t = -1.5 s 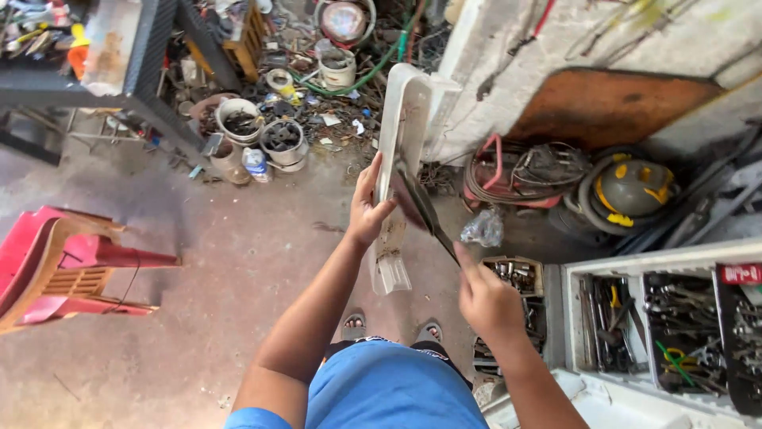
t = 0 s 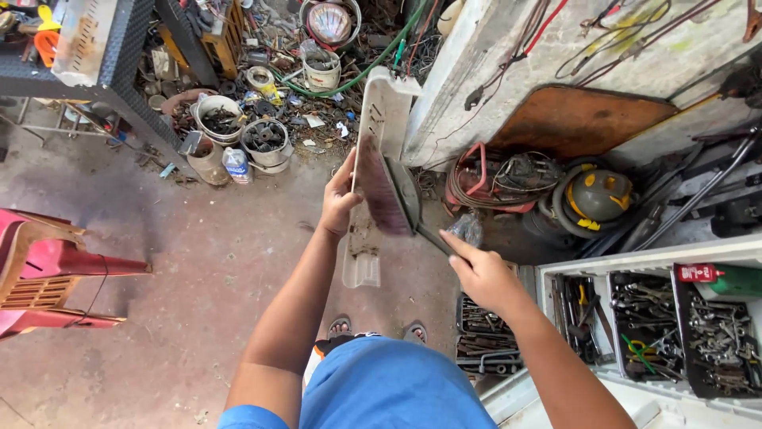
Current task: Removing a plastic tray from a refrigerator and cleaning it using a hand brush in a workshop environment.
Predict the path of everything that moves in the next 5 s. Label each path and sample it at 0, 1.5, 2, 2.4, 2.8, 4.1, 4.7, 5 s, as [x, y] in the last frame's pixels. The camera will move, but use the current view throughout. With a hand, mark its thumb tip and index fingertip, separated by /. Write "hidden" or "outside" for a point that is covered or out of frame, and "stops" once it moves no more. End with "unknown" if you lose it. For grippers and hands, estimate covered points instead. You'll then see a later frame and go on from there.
clear plastic fridge tray: [374, 173] [434, 140] [328, 157] [434, 151] [406, 135] [455, 142] [404, 151] [433, 175]
hand brush with purple bristles: [399, 203] [391, 224] [371, 255] [369, 249] [366, 256] [377, 242] [402, 241] [372, 245]
left hand: [362, 201]/[356, 150] [410, 165]/[437, 122] [365, 194]/[391, 177] [404, 172]/[423, 133] [392, 159]/[402, 118] [401, 174]/[431, 131] [393, 175]/[414, 137] [411, 195]/[436, 159]
right hand: [459, 261]/[445, 231] [441, 267]/[430, 242] [423, 301]/[409, 280] [416, 286]/[403, 262] [422, 295]/[408, 273] [434, 280]/[418, 256] [455, 287]/[433, 263] [430, 277]/[403, 254]

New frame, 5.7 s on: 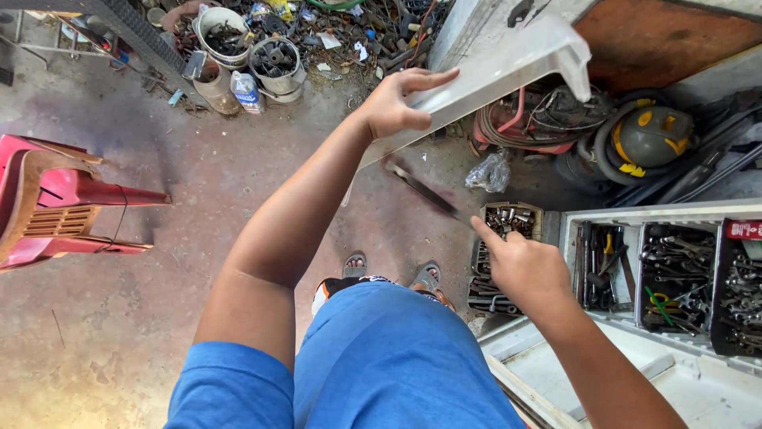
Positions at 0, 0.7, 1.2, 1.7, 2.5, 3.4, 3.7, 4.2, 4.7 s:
clear plastic fridge tray: [467, 93] [467, 76] [446, 130] [432, 112] [669, 179] [691, 281] [689, 301] [593, 322] [538, 327]
hand brush with purple bristles: [429, 194] [446, 157] [545, 122] [506, 187] [507, 246] [625, 423] [552, 389] [480, 375] [453, 385]
left hand: [428, 121]/[461, 75] [443, 101]/[461, 39] [424, 146]/[437, 98] [410, 123]/[426, 66] [601, 192]/[656, 161] [696, 282]/[703, 256] [721, 291]/[698, 280] [621, 307]/[610, 312] [571, 317]/[562, 323]
right hand: [505, 256]/[473, 224] [471, 236]/[474, 205] [567, 208]/[572, 180] [537, 257]/[535, 232] [547, 320]/[547, 297] [580, 383]/[581, 383] [553, 335]/[552, 327] [497, 347]/[494, 340] [467, 354]/[465, 355]

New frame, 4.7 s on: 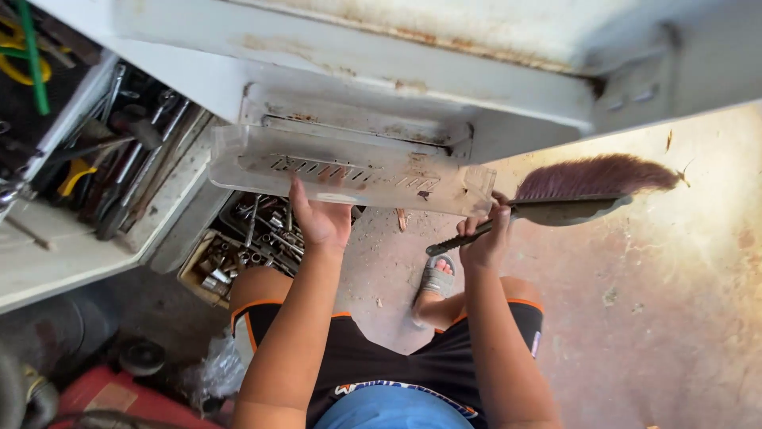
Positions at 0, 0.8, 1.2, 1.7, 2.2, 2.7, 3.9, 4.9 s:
clear plastic fridge tray: [354, 173] [355, 155] [359, 151] [358, 159] [360, 154] [357, 156] stops
hand brush with purple bristles: [577, 194] [549, 163] [534, 159] [520, 161] [498, 162] [507, 160] [530, 205] [537, 178]
left hand: [291, 177]/[308, 162] [304, 151]/[302, 152] [299, 142]/[300, 147] [240, 136]/[223, 118] [233, 125]/[231, 122] [239, 110]/[225, 106] [401, 188]/[411, 174] [422, 180]/[422, 181]
right hand: [504, 210]/[495, 197] [493, 181]/[487, 174] [489, 173]/[476, 173] [482, 173]/[469, 173] [479, 166]/[470, 174] [472, 160]/[490, 161] [485, 233]/[491, 232] [491, 221]/[481, 232]

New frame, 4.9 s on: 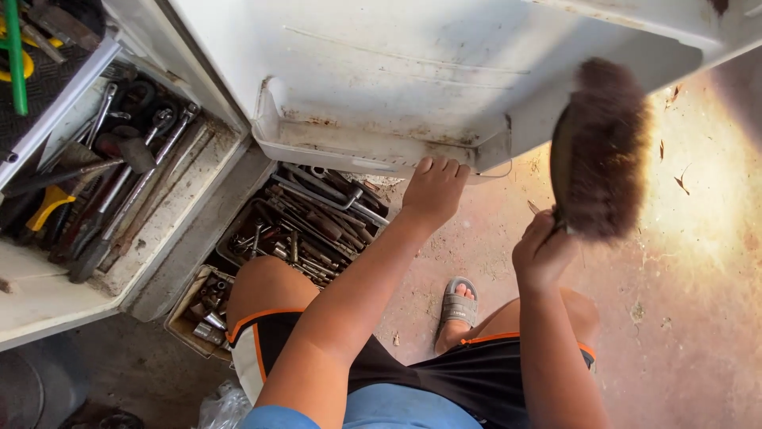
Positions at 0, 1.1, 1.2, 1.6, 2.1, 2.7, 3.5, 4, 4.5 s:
clear plastic fridge tray: [381, 155] [390, 159] [390, 160] [381, 160] [380, 160] [387, 162] [408, 163] [386, 157] [377, 161]
hand brush with purple bristles: [593, 161] [476, 158] [478, 155] [526, 169] [508, 141] [539, 173] [357, 120] [475, 148] [517, 168]
left hand: [458, 179]/[458, 181] [403, 167]/[388, 163] [403, 167]/[388, 163] [403, 166]/[389, 163] [401, 170]/[390, 164] [268, 131]/[253, 112] [266, 132]/[268, 128] [267, 129]/[256, 116] [260, 125]/[248, 113]
right hand: [544, 216]/[532, 231] [482, 220]/[477, 235] [470, 218]/[471, 225] [477, 218]/[469, 231] [469, 215]/[455, 239] [487, 230]/[484, 236] [375, 205]/[354, 230] [454, 230]/[438, 233] [512, 240]/[487, 256]

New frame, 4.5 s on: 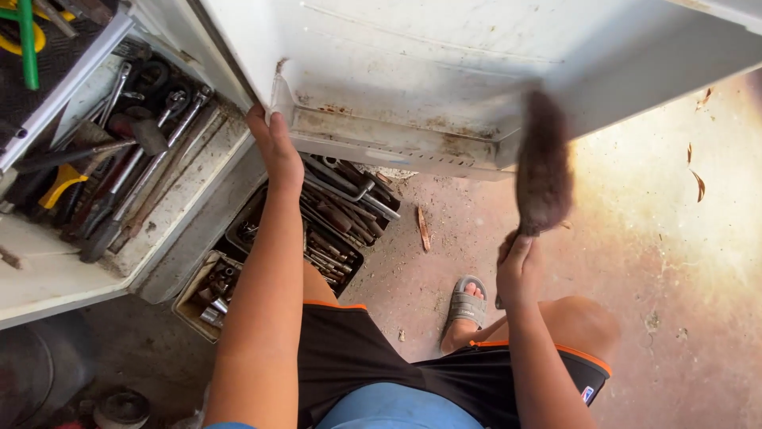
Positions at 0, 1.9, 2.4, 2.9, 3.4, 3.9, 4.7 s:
hand brush with purple bristles: [542, 167] [338, 408] outside outside outside outside outside
left hand: [275, 110]/[263, 97] outside outside outside outside outside outside
right hand: [532, 242]/[503, 258] outside/[508, 399] outside outside outside outside outside

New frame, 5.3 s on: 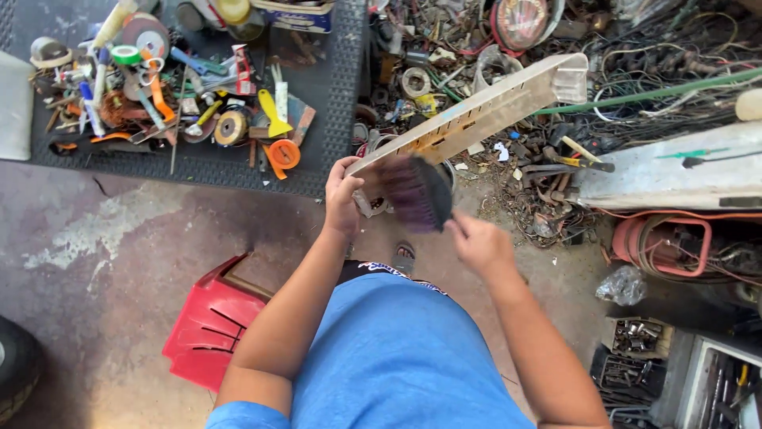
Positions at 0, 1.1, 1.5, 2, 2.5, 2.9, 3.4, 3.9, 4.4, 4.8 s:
hand brush with purple bristles: [419, 195] [518, 222] [530, 220] [579, 229] [564, 230] [577, 207] [683, 181] [665, 184] [668, 186] [564, 231]
rust-stained clear plastic fridge tray: [467, 122] [631, 159] [637, 161] [654, 163] [660, 185] [600, 133] [609, 144] [604, 131] [599, 135] [630, 168]
left hand: [359, 181]/[356, 162] [507, 184]/[535, 155] [512, 182]/[538, 156] [516, 171]/[529, 149] [540, 161]/[549, 156] [500, 140]/[508, 140] [499, 148]/[502, 139] [502, 154]/[504, 142] [472, 143]/[480, 134] [500, 153]/[514, 146]
right hand: [448, 224]/[452, 216] [540, 261]/[532, 267] [550, 264]/[546, 270] [592, 285]/[597, 268] [586, 286]/[587, 262] [590, 269]/[591, 247] [658, 235]/[664, 221] [640, 243]/[644, 225] [632, 244]/[637, 233] [543, 289]/[541, 298]

